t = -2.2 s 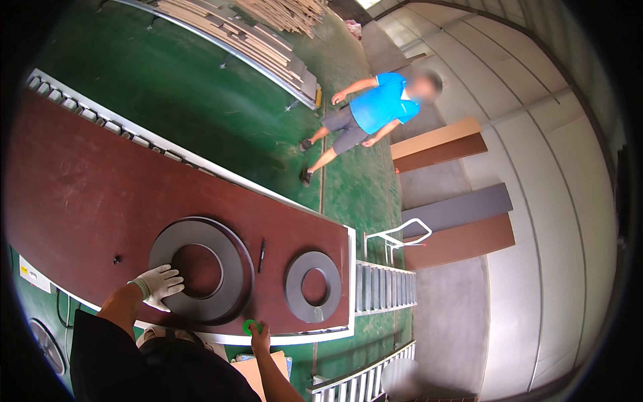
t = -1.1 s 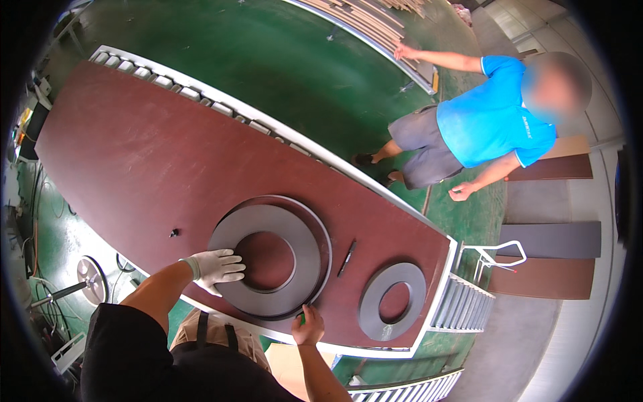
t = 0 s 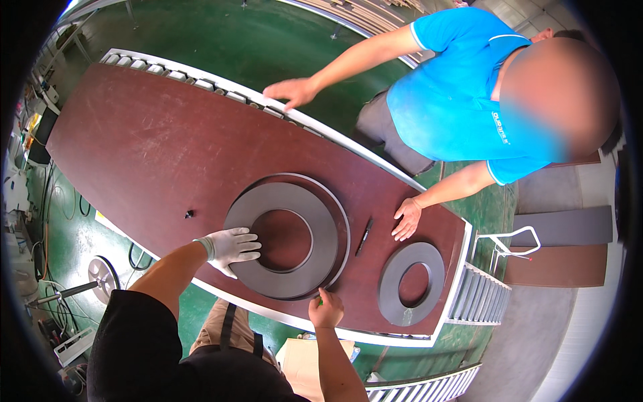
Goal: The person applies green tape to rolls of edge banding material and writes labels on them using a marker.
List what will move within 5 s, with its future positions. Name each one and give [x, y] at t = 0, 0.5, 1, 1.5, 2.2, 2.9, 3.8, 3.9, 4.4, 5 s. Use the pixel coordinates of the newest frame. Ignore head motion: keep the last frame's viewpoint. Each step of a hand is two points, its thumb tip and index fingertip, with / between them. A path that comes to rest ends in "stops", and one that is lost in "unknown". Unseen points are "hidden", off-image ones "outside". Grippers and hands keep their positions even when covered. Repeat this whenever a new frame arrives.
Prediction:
large gray edge banding roll: [281, 239] [282, 240] [282, 240] [283, 236] [282, 236] [283, 238] [286, 239] [284, 237] [297, 245] [298, 245]
green tape roll: [320, 300] [323, 300] [323, 300] [311, 309] [270, 355] [277, 364] [276, 360] [270, 359] [316, 334] [335, 302]
left hand: [236, 277]/[258, 254] [239, 277]/[259, 254] [240, 277]/[262, 255] [240, 273]/[263, 251] [254, 286]/[269, 262] [222, 256]/[233, 240] [226, 240]/[249, 229] [222, 239]/[255, 233] [247, 275]/[262, 255] [249, 282]/[264, 259]
right hand: [319, 298]/[319, 289] [319, 299]/[321, 290] [322, 302]/[330, 284] [302, 305]/[327, 297] [263, 349]/[283, 348] [272, 356]/[291, 354] [276, 354]/[289, 352] [277, 354]/[279, 351] [325, 331]/[327, 329] [275, 273]/[281, 272]

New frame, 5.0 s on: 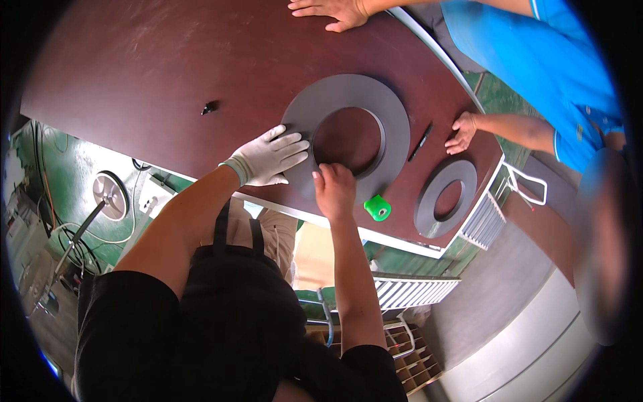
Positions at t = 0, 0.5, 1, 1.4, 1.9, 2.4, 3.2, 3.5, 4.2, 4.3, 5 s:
green tape roll: [378, 208] [378, 208] [378, 208] [378, 208] [378, 208] [378, 208] [378, 208] [378, 207] [367, 263] [358, 284] [349, 358]
left hand: [284, 182]/[303, 155] [285, 182]/[303, 153] [287, 182]/[305, 156] [285, 188]/[302, 161] [289, 179]/[306, 152] [290, 181]/[307, 154] [288, 171]/[309, 147] [277, 170]/[293, 139] [315, 254]/[330, 225] [325, 264]/[353, 239] [323, 300]/[338, 290]
right hand: [316, 172]/[322, 170] [314, 140]/[315, 147] [321, 174]/[334, 181] [316, 171]/[328, 182] [294, 195]/[315, 166] [289, 184]/[314, 161] [367, 211]/[391, 205] [354, 195]/[386, 204] [376, 237]/[369, 225] [365, 251]/[356, 239] [344, 326]/[342, 273]

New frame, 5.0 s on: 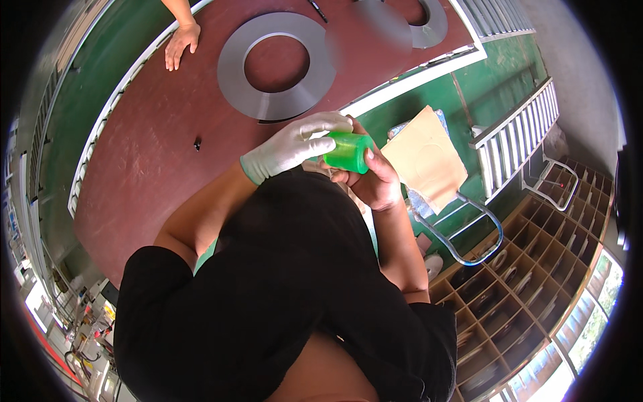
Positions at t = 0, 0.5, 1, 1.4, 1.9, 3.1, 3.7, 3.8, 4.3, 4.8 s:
large gray edge banding roll: [276, 65] [276, 65] [276, 65] [276, 65] [276, 65] [277, 68] [289, 60] stops
green tape roll: [349, 152] [332, 140] [310, 151] [305, 146] [315, 155] [363, 156] [387, 174] [386, 167] [359, 126] [320, 153]
left hand: [331, 145]/[346, 130] [322, 134]/[336, 136] [324, 136]/[330, 138] [305, 119]/[314, 122] [273, 114]/[273, 107] [269, 130]/[264, 128] [301, 118]/[293, 88] [312, 115]/[297, 86] [300, 114]/[291, 90] [322, 108]/[347, 111]
right hand: [373, 147]/[344, 118] [340, 166]/[364, 114] [344, 162]/[353, 125] [343, 159]/[346, 124] [318, 166]/[330, 139] [355, 159]/[373, 145] [384, 176]/[400, 162] [385, 170]/[401, 154] [368, 139]/[388, 107] [354, 173]/[372, 114]

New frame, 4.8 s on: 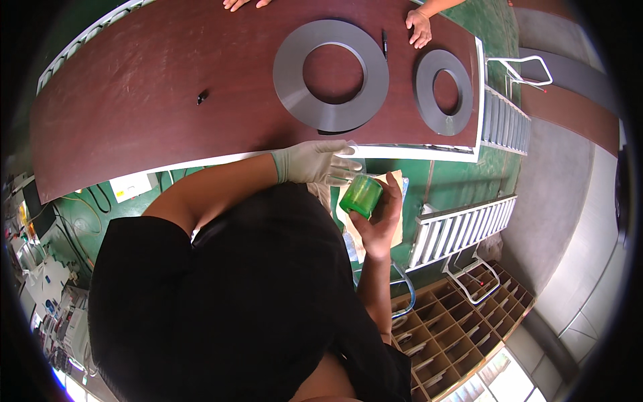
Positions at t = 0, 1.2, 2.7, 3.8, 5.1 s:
large gray edge banding roll: [332, 75] [332, 75] [332, 75] [340, 80] [344, 81]
green tape roll: [361, 196] [375, 193] [321, 157] [320, 163] [330, 169]
left hand: [344, 140]/[358, 153] [322, 137]/[330, 155] [323, 89]/[319, 88] [310, 139]/[326, 92] [315, 125]/[325, 96]
right hand: [346, 212]/[388, 173] [359, 199]/[392, 176] [304, 157]/[333, 146] [306, 163]/[336, 152] [315, 168]/[343, 164]

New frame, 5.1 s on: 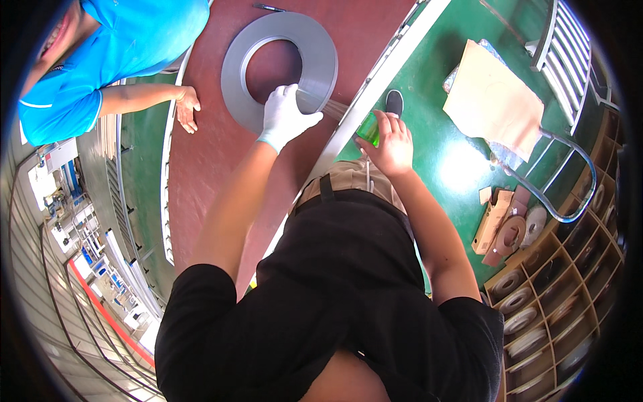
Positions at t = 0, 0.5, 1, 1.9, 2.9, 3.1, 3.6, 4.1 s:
large gray edge banding roll: [277, 72] [294, 75] [287, 79] [293, 84] [293, 86] [293, 86] [297, 77] [286, 71]
green tape roll: [370, 130] [298, 84] [308, 89] [296, 88] [395, 145] [397, 146] [348, 116] [300, 75]
left hand: [318, 114]/[298, 88] [330, 128]/[308, 91] [344, 126]/[321, 106] [352, 127]/[327, 106] [344, 130]/[318, 103] [345, 129]/[318, 101] [331, 121]/[316, 92] [336, 114]/[309, 83]
right hand: [361, 141]/[378, 111] [304, 76]/[304, 75] [338, 112]/[333, 83] [297, 99]/[286, 73] [393, 156]/[386, 130] [394, 159]/[390, 130] [348, 133]/[355, 94] [300, 74]/[306, 61]

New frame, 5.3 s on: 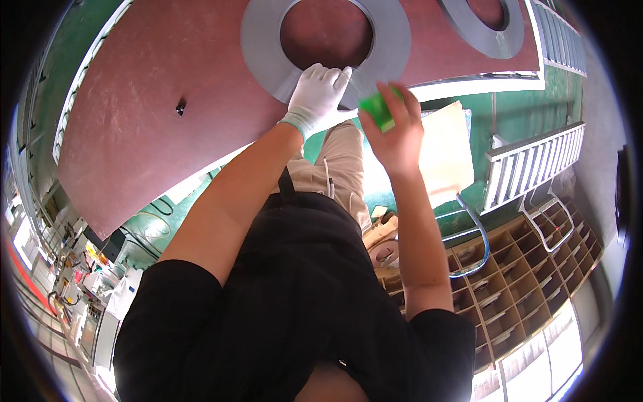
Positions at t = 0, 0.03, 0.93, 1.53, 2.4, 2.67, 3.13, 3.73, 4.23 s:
large gray edge banding roll: [325, 34] [326, 33] [337, 40] [385, 62] [339, 39] [338, 41] [338, 41] [345, 38] [353, 29]
green tape roll: [381, 109] [383, 124] [364, 160] [356, 119] [339, 49] [339, 49] [343, 78] [369, 152] [342, 33]
left hand: [352, 110]/[346, 71] [351, 110]/[346, 70] [346, 108]/[339, 60] [361, 124]/[372, 80] [352, 113]/[351, 71] [334, 115]/[326, 66] [340, 115]/[328, 67] [323, 107]/[326, 66] [324, 108]/[331, 57]
right hand: [360, 110]/[375, 83] [365, 125]/[380, 99] [358, 165]/[379, 140] [327, 77]/[351, 52] [367, 136]/[384, 119] [334, 69]/[368, 35] [334, 87]/[350, 57] [351, 150]/[395, 132] [318, 43]/[331, 29]

